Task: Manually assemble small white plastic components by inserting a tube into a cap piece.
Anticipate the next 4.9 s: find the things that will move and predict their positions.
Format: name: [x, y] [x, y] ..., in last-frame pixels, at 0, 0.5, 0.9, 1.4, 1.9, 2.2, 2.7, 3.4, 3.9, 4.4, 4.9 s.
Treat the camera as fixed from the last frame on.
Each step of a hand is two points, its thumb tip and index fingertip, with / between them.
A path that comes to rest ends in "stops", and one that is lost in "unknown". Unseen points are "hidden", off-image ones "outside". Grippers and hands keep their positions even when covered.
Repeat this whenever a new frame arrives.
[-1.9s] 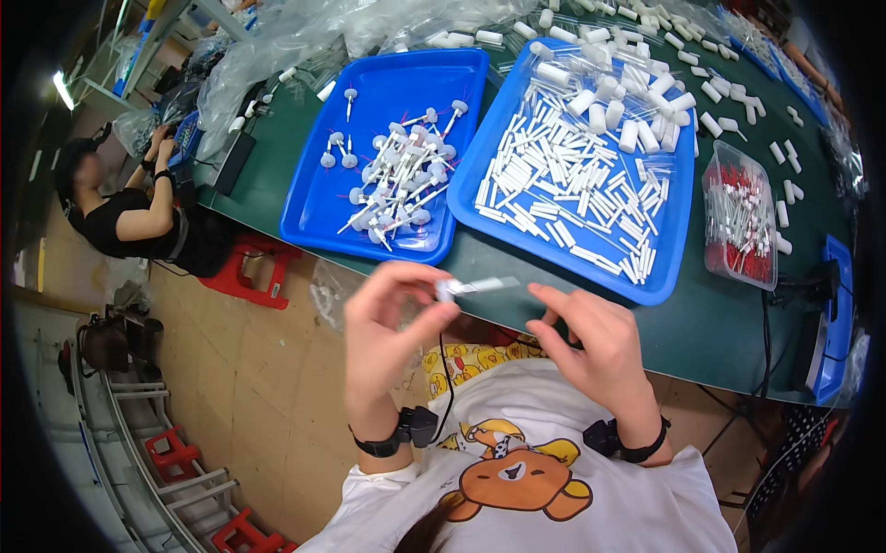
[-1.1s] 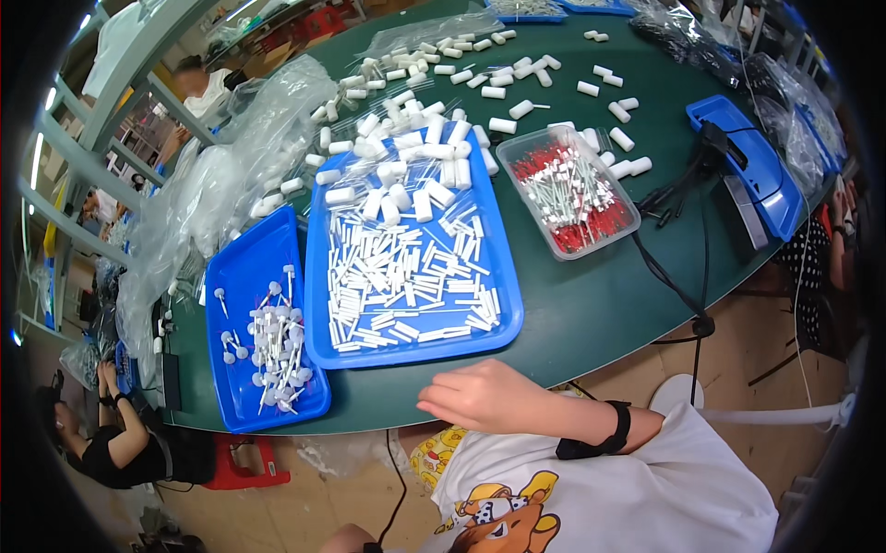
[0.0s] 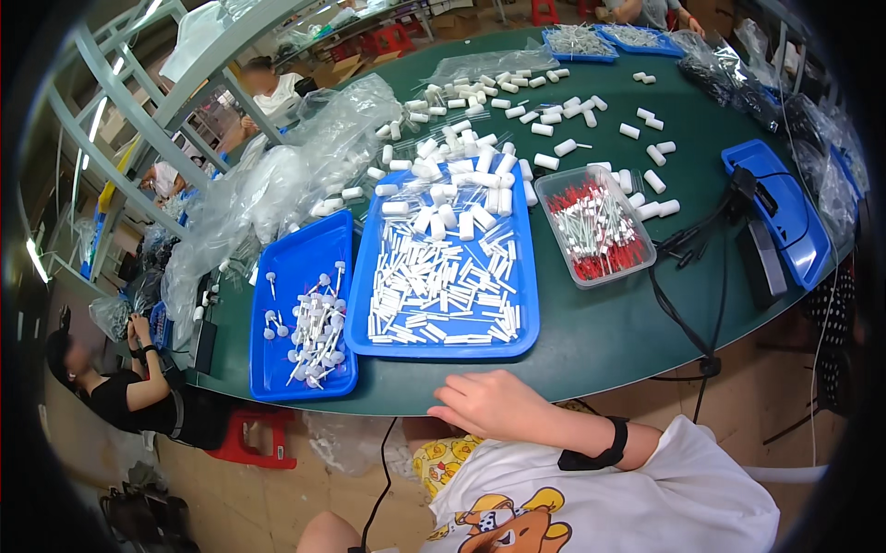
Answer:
left hand: [233, 468]/[245, 455] outside unknown
right hand: [436, 414]/[464, 406] [450, 399]/[465, 390] [452, 404]/[453, 398] [453, 400]/[451, 394] [495, 379]/[497, 379] [512, 365]/[516, 369] [504, 365]/[510, 374] [500, 360]/[500, 359] [439, 247]/[443, 237] [320, 381]/[315, 362] [319, 358]/[318, 345]

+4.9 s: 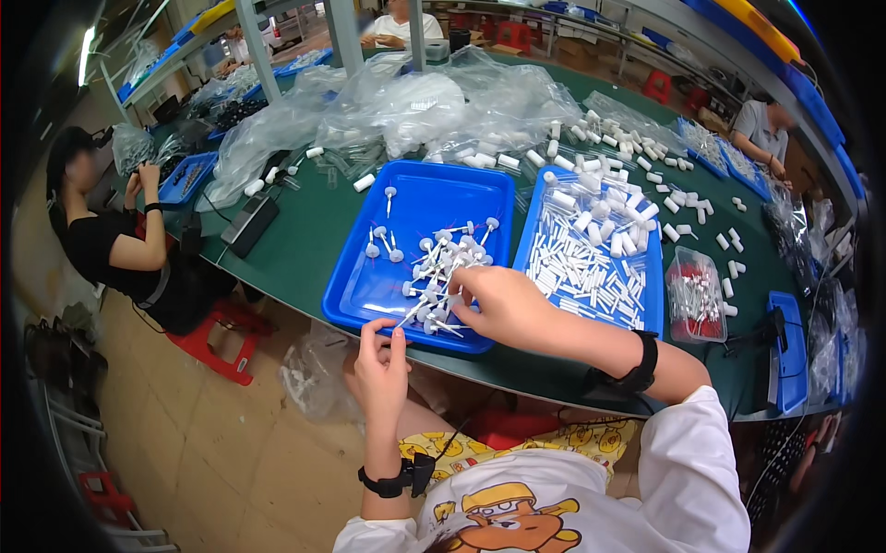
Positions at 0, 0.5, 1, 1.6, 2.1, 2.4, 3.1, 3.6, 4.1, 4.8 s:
grey cap with white stem and red wires: [455, 300] [696, 269] [682, 315] [680, 336] [690, 341] [684, 351] [606, 395] [611, 392] [598, 392] [649, 379]
white plastic cylinder tube: [616, 245] [616, 245] [616, 245] [626, 264] [636, 285] [642, 301] [568, 389] [572, 388] [571, 389] [628, 374]
left hand: [398, 331]/[392, 323] [380, 316]/[376, 321] [423, 352]/[408, 333] [624, 260]/[611, 256] [595, 247]/[599, 239] [633, 311]/[636, 291] [567, 395]/[568, 374] [568, 396]/[572, 374] [573, 390]/[575, 381] [625, 388]/[625, 371]
right hand: [459, 306]/[460, 292] [704, 281]/[693, 250] [693, 313]/[679, 300] [682, 340]/[679, 318] [699, 344]/[686, 318] [690, 352]/[674, 325] [607, 406]/[600, 377] [612, 405]/[604, 381] [601, 397]/[597, 379] [648, 384]/[651, 368]

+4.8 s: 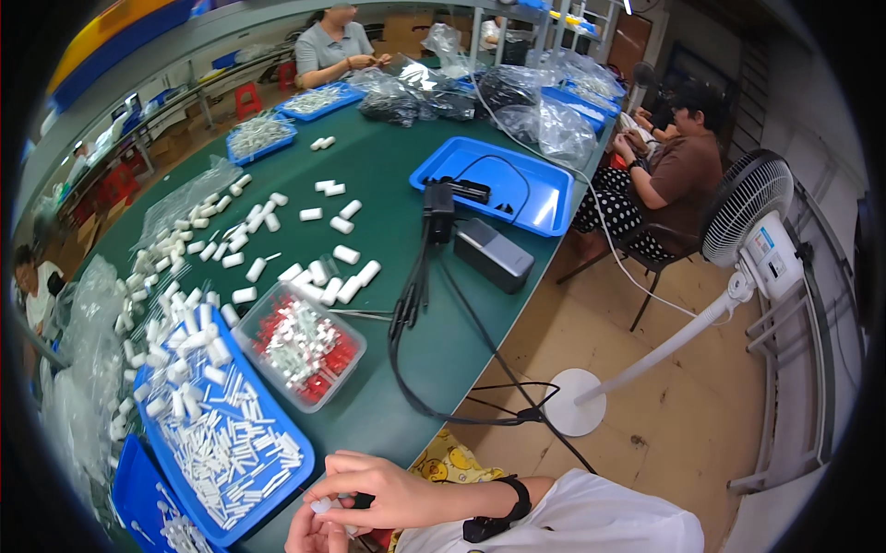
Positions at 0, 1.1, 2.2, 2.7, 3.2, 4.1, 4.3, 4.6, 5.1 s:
grey cap with white stem and red wires: [325, 507] hidden hidden hidden hidden hidden [361, 436] stops
white plastic cylinder tube: [317, 507] hidden hidden hidden hidden hidden [347, 453] [354, 456] [357, 448]
left hand: [331, 519]/[321, 495] [351, 464]/[334, 453] [352, 469]/[333, 461] [347, 471]/[329, 464] [350, 472]/[332, 463] [346, 461]/[336, 452] [348, 461]/[338, 451] [355, 459]/[344, 448] [358, 446]/[353, 440]
right hand: [329, 514]/[316, 495] [359, 448]/[353, 432] [358, 452]/[352, 437] [358, 457]/[356, 440] [358, 463]/[355, 442] [364, 453]/[350, 436] [364, 453]/[352, 437] [371, 449]/[349, 433] [370, 440]/[357, 432]

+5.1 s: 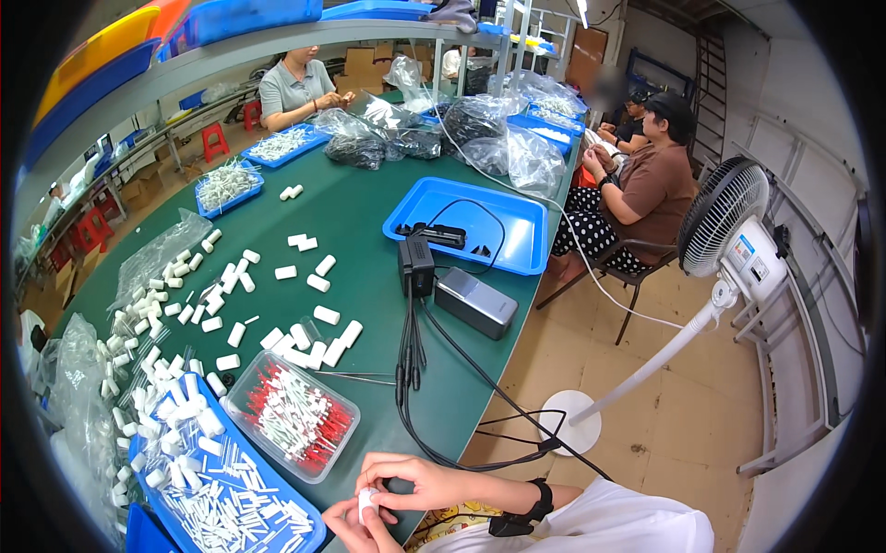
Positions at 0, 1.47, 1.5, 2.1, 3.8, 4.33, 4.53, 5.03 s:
grey cap with white stem and red wires: [370, 494] [376, 490] [376, 490] hidden [375, 487] [391, 481] [393, 474] [394, 473]
white plastic cylinder tube: [365, 507] [372, 505] [373, 505] hidden [370, 506] [388, 496] stops
left hand: [367, 506]/[360, 500] [379, 502]/[367, 496] [379, 502]/[367, 496] [376, 503]/[364, 496] [376, 502]/[369, 495] [398, 497]/[381, 486] stops
right hand: [377, 499]/[363, 492] [381, 495]/[373, 488] [381, 495]/[372, 489] [381, 495]/[366, 488] [384, 492]/[365, 486] [400, 491]/[376, 473] [400, 484]/[380, 468] [394, 485]/[384, 471]

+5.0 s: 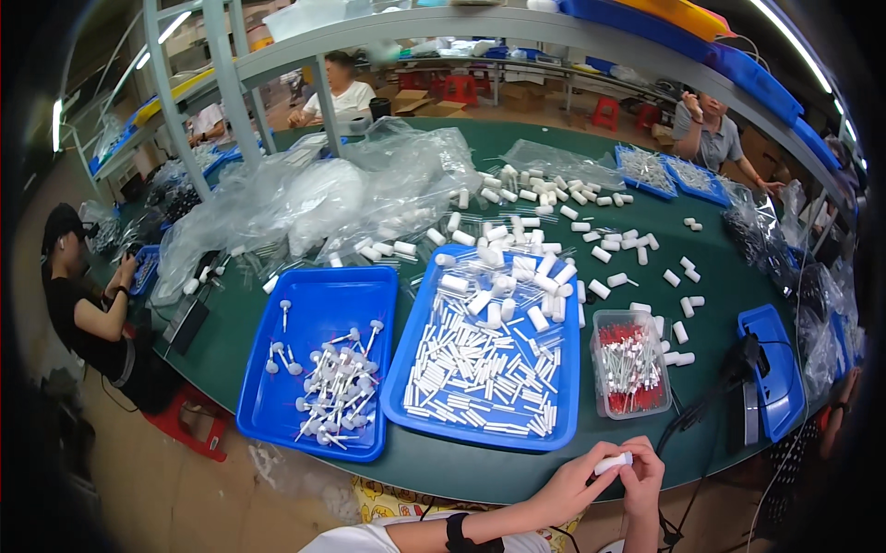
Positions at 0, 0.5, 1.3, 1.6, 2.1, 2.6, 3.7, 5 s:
grey cap with white stem and red wires: [626, 459] [631, 456] [593, 473] [550, 477] [527, 463] [551, 465] [577, 352] [569, 479]
white plastic cylinder tube: [609, 465] [612, 460] [570, 475] [523, 478] [498, 467] [526, 469] [572, 357] [541, 473]
left hand: [615, 469]/[616, 453] [609, 467]/[606, 450] [555, 490]/[555, 462] [510, 493]/[508, 466] [510, 479]/[507, 450] [534, 483]/[537, 460] [515, 470]/[533, 449] [489, 490]/[499, 446]
right hand: [618, 466]/[619, 452] [624, 460]/[624, 450] [569, 482]/[570, 464] [534, 495]/[540, 457] [523, 476]/[531, 445] [514, 492]/[532, 428] [561, 363]/[572, 360] [521, 493]/[543, 459]

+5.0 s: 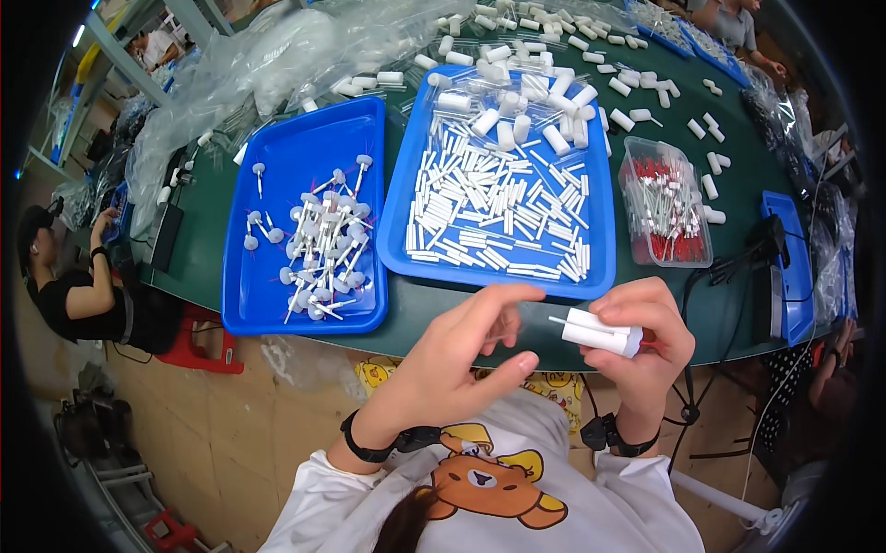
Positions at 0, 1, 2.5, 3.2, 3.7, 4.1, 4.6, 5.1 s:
grey cap with white stem and red wires: [631, 341] [556, 352] [528, 330] [517, 380] [514, 383] [513, 377] [514, 382] [512, 375]
white plastic cylinder tube: [595, 332] [533, 355] [518, 357] [512, 401] [511, 395] stops
left hand: [527, 356]/[537, 294] [539, 376]/[532, 345] [519, 331]/[553, 345] [515, 383]/[539, 394] [522, 391]/[526, 404] [524, 380]/[527, 395] [522, 387]/[528, 393] [517, 389]/[533, 382]
right hand: [569, 361]/[598, 310] [526, 375]/[520, 348] [541, 343]/[541, 322] [509, 423]/[534, 367] [491, 415]/[491, 390] [486, 393]/[486, 382] [490, 396]/[490, 387] [492, 404]/[494, 375]

